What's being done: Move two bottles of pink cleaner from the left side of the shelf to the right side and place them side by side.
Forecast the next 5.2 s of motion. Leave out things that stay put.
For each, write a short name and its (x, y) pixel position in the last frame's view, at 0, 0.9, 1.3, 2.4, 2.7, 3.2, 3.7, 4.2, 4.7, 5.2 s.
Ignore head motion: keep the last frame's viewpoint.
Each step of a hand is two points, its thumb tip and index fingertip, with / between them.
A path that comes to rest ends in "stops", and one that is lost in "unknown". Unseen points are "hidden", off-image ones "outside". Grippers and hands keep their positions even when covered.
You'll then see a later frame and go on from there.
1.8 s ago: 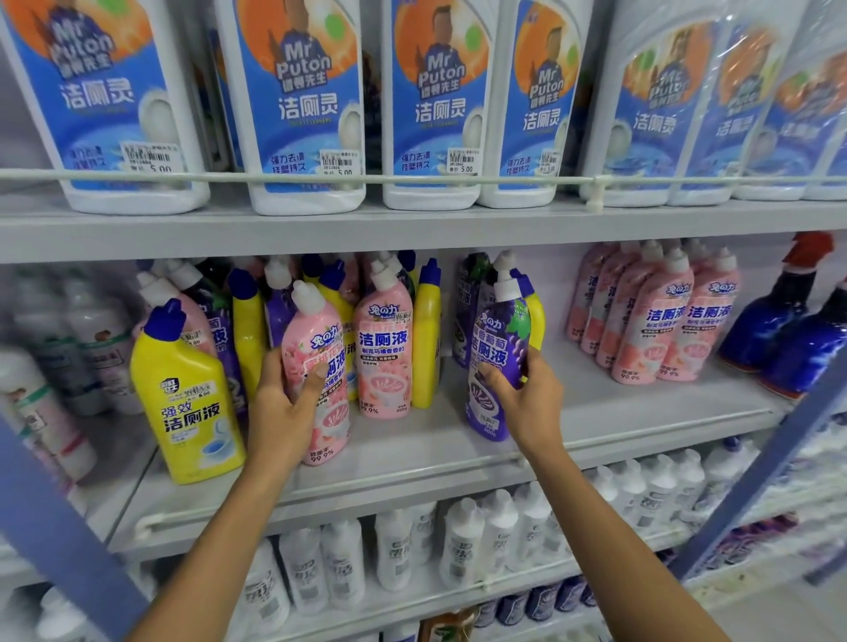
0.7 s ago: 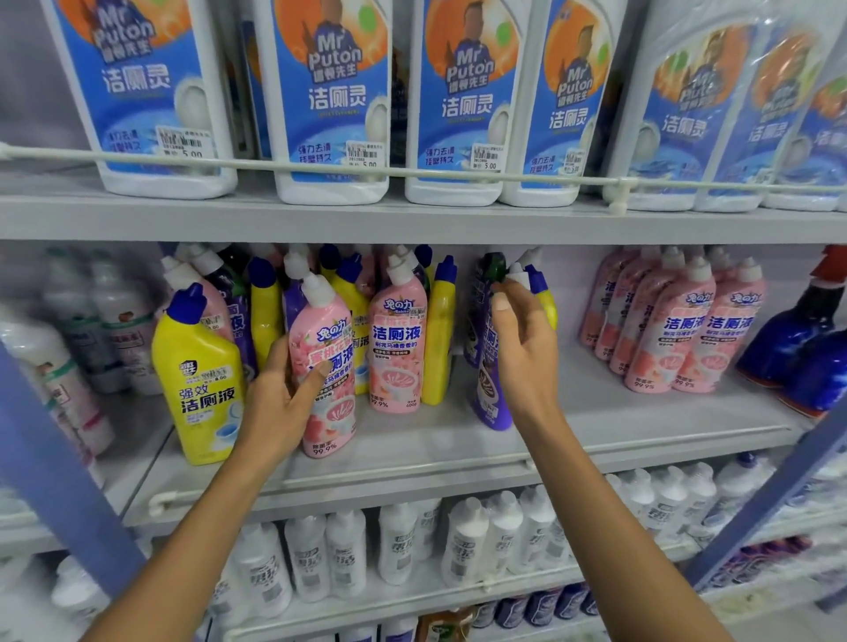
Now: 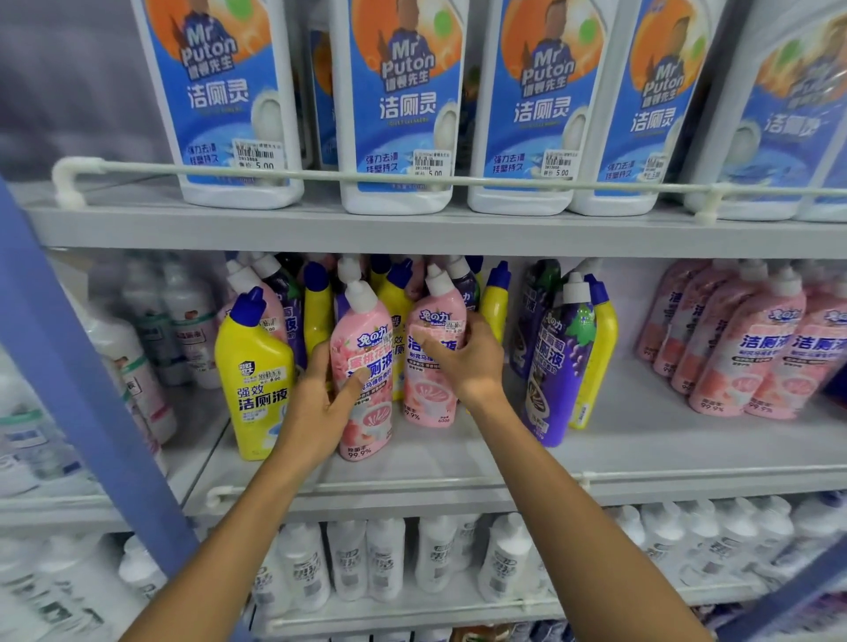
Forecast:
pink cleaner bottle: (363, 376) (465, 370) (694, 360) (742, 366) (747, 366) (748, 366) (751, 385) stops
pink cleaner bottle: (433, 351) (546, 364) (812, 364) (830, 364) (822, 363) (822, 363) (816, 379) stops
left hand: (362, 372)/(351, 345) (494, 408)/(483, 379) (737, 403)/(708, 370) (784, 403)/(755, 374) (792, 399)/(759, 371) (799, 401)/(761, 373) (756, 371)/(772, 381) (643, 427)/(622, 426) (378, 434)/(398, 427) (278, 367)/(236, 367)
right hand: (413, 332)/(443, 324) (529, 376)/(538, 359) (800, 375)/(793, 360) outside/(845, 355) (841, 387)/(846, 351) (846, 387)/outside outside outside/(813, 410) (610, 382)/(561, 374) (438, 326)/(409, 323)

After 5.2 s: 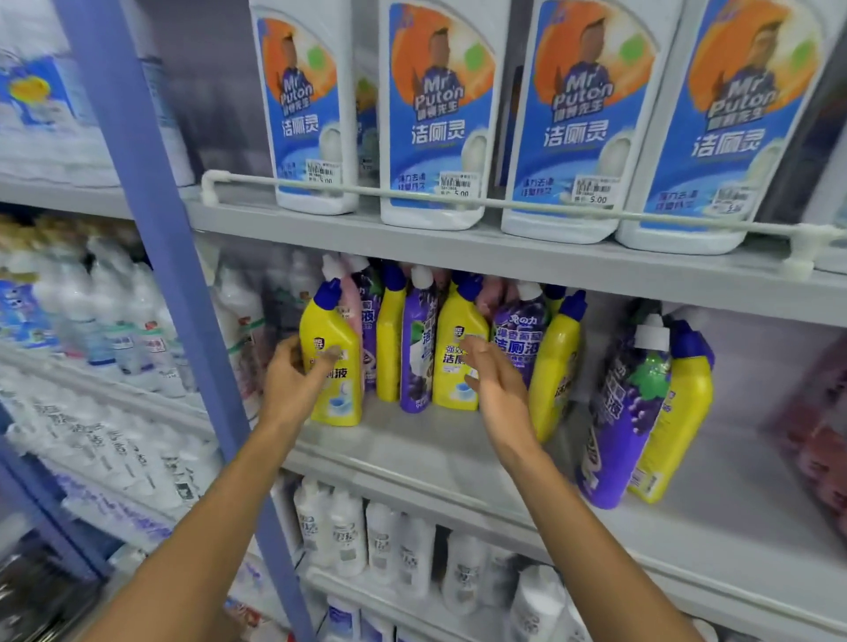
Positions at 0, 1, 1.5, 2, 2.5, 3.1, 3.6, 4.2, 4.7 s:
yellow cleaner bottle: (331, 357) (469, 385) (479, 377) (364, 348) (364, 348) (364, 348) (364, 348) hidden hidden
pink cleaner bottle: (348, 302) (334, 331) (347, 349) (352, 354) (334, 350) stops
yellow cleaner bottle: (459, 348) (459, 348) (459, 348) (459, 348) (459, 348) (459, 351) (511, 403) (546, 398) (553, 396)
left hand: (340, 348)/(313, 341) (333, 316)/(312, 304) (373, 336)/(352, 322) (374, 343)/(358, 325) (353, 340)/(345, 318) (349, 336)/(338, 317) (349, 340)/(338, 322) (358, 342)/(342, 323) (356, 341)/(340, 323)
right hand: (475, 341)/(460, 334) (496, 370)/(509, 358) (539, 361)/(559, 361) (571, 349)/(590, 333) (484, 294)/(470, 294) (435, 327)/(476, 321) (484, 367)/(533, 371) (528, 364)/(572, 353) (482, 277)/(486, 277)

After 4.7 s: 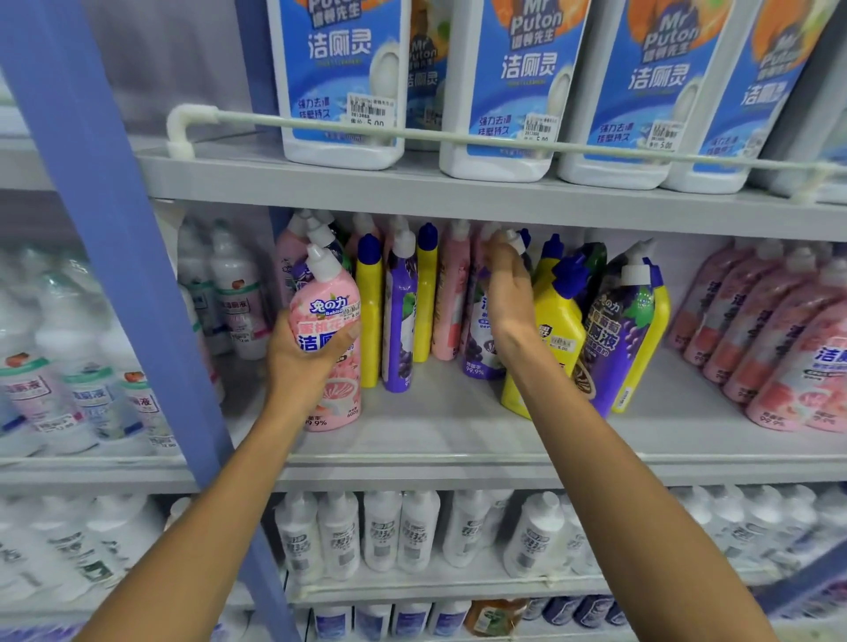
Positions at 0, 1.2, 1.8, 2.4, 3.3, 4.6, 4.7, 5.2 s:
pink cleaner bottle: (327, 342) (329, 339) (370, 350) (549, 339) (734, 346) (695, 309) (691, 303) (683, 301)
pink cleaner bottle: (451, 294) (449, 302) (452, 340) (654, 340) (838, 363) (801, 352) (799, 351) (794, 350)
left hand: (356, 325)/(322, 308) (355, 329)/(321, 308) (391, 363)/(374, 341) (576, 356)/(536, 328) (754, 350)/(698, 333) (703, 317)/(662, 308) (695, 316)/(658, 308) (688, 321)/(660, 303)
right hand: (498, 235)/(484, 236) (440, 274)/(458, 276) (428, 352)/(454, 311) (576, 348)/(631, 305) (764, 361)/(812, 343) (744, 361)/(811, 348) (744, 361)/(812, 348) (744, 373)/(811, 357)

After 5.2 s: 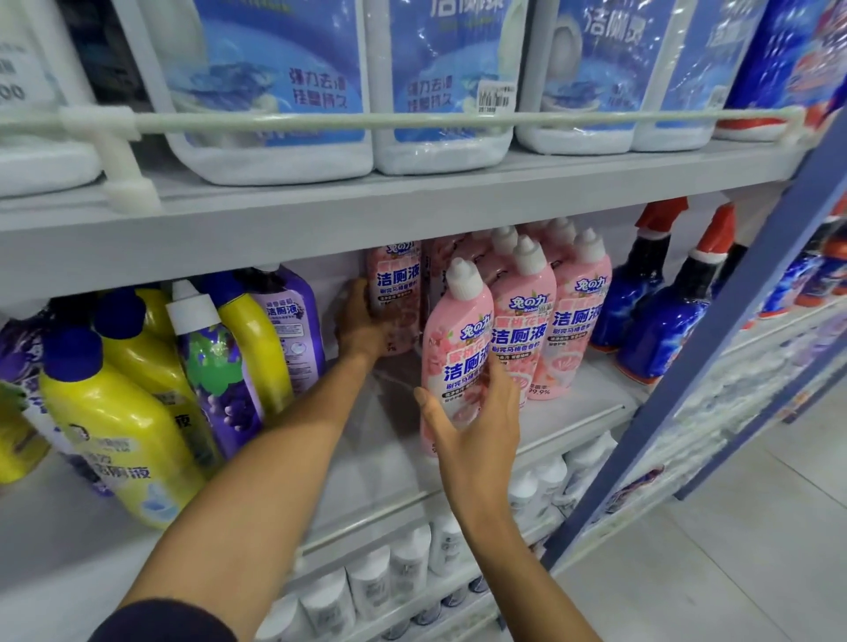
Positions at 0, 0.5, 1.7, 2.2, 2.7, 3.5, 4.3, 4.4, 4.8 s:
pink cleaner bottle: (394, 289) (400, 286) (401, 288) hidden hidden (392, 262) hidden hidden hidden
pink cleaner bottle: (455, 355) (455, 354) (439, 340) (412, 298) stops
left hand: (407, 310)/(380, 293) (414, 303)/(386, 291) (393, 287)/(389, 301) (361, 331)/(359, 324) (316, 361)/(324, 353) (293, 402)/(311, 392) outside outside outside
right hand: (421, 390)/(489, 349) (421, 391)/(488, 352) (405, 372)/(469, 346) (383, 320)/(436, 308) (383, 337)/(434, 339) (435, 329)/(415, 328) (218, 427)/(233, 399) (198, 451)/(228, 408) outside/(23, 438)

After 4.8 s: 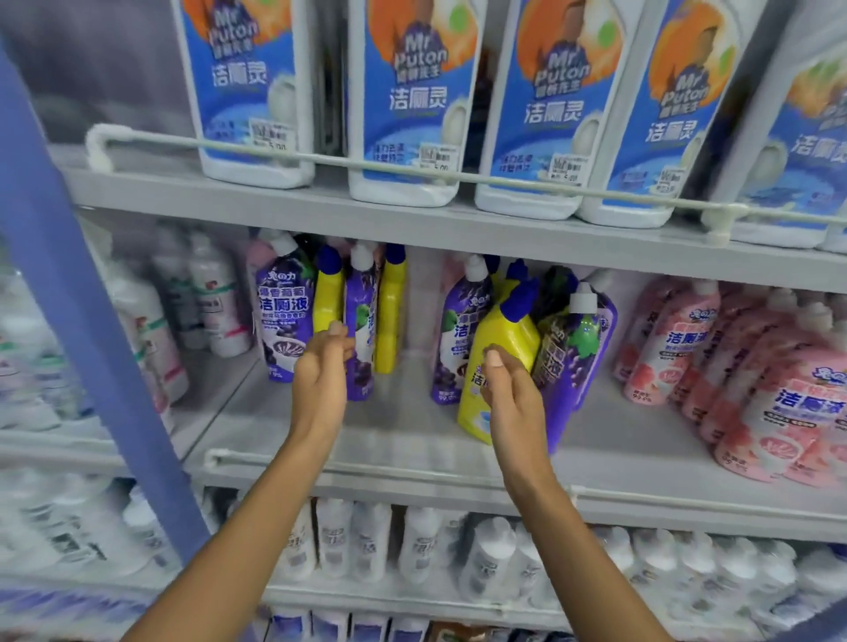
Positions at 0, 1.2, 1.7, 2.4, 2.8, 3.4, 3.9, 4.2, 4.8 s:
yellow cleaner bottle: (327, 298) (379, 347) (442, 335) (624, 380) (589, 366) (572, 356) (571, 355) (566, 370) (566, 370)
purple cleaner bottle: (360, 324) (420, 354) (496, 359) (668, 389) (626, 366) (613, 358) (609, 362) stops
left hand: (335, 324)/(355, 336) (385, 361)/(374, 338) (439, 374)/(433, 332) (636, 411)/(604, 367) (609, 393)/(574, 358) (591, 385)/(557, 351) (585, 374)/(564, 346) (557, 385)/(556, 375) (226, 328)/(260, 334)
right hand: (492, 355)/(487, 343) (393, 347)/(427, 336) (477, 361)/(492, 347) (654, 392)/(670, 376) (622, 370)/(630, 355) (607, 361)/(617, 346) (616, 363)/(619, 344) (667, 394)/(640, 380) (448, 353)/(439, 340)

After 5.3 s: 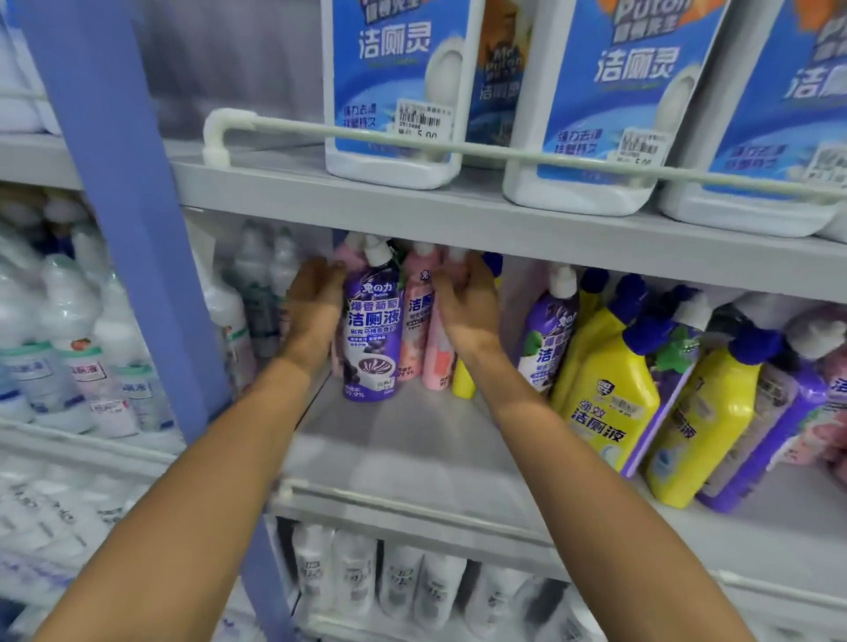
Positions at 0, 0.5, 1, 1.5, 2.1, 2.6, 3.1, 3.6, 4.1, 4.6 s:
pink cleaner bottle: (345, 271) (348, 297) (319, 340) (403, 361) (813, 448) outside outside outside outside outside
pink cleaner bottle: (443, 324) (447, 317) (450, 360) (525, 379) outside outside outside outside outside outside
left hand: (348, 267)/(345, 275) (359, 267)/(350, 285) (333, 307)/(314, 321) (434, 371)/(417, 357) outside/(831, 444) outside outside outside outside outside/(834, 407)
right hand: (439, 269)/(446, 277) (439, 288)/(471, 264) (429, 339)/(474, 302) (484, 385)/(510, 366) outside outside outside outside outside outside

